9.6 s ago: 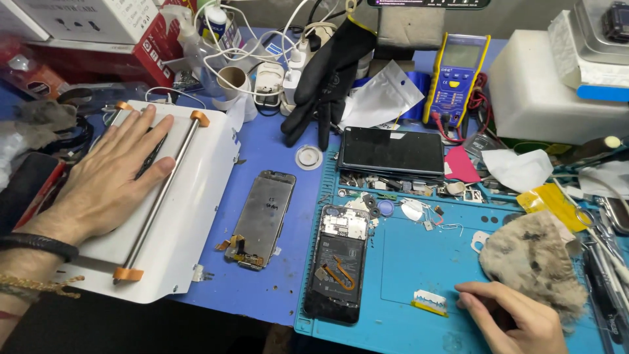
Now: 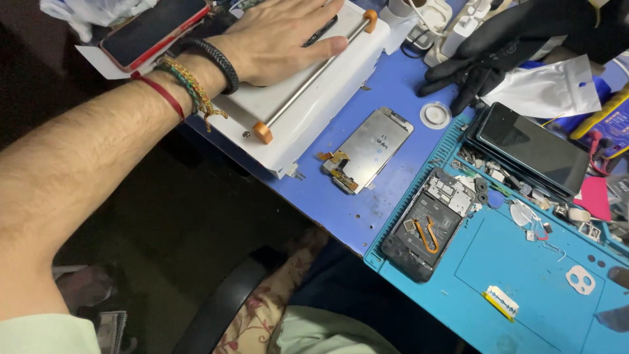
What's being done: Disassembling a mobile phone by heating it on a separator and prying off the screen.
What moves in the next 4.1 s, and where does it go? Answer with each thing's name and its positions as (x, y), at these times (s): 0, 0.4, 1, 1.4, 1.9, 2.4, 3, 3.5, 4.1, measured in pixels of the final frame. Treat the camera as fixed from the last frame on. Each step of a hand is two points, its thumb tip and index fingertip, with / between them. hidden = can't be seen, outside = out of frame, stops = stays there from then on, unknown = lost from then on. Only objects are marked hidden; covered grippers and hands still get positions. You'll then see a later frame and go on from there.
stained beige cloth rag: hidden (560, 304) (373, 30) (374, 29) (270, 296) (442, 11) (364, 49) (292, 282) (248, 180)

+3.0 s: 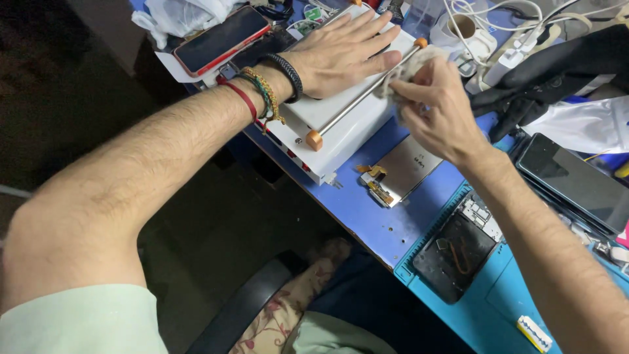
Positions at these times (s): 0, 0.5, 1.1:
stained beige cloth rag: (411, 74) (330, 280) (297, 182)
right hand: (396, 98)/(387, 84) (353, 245)/(331, 261) (313, 182)/(303, 163)

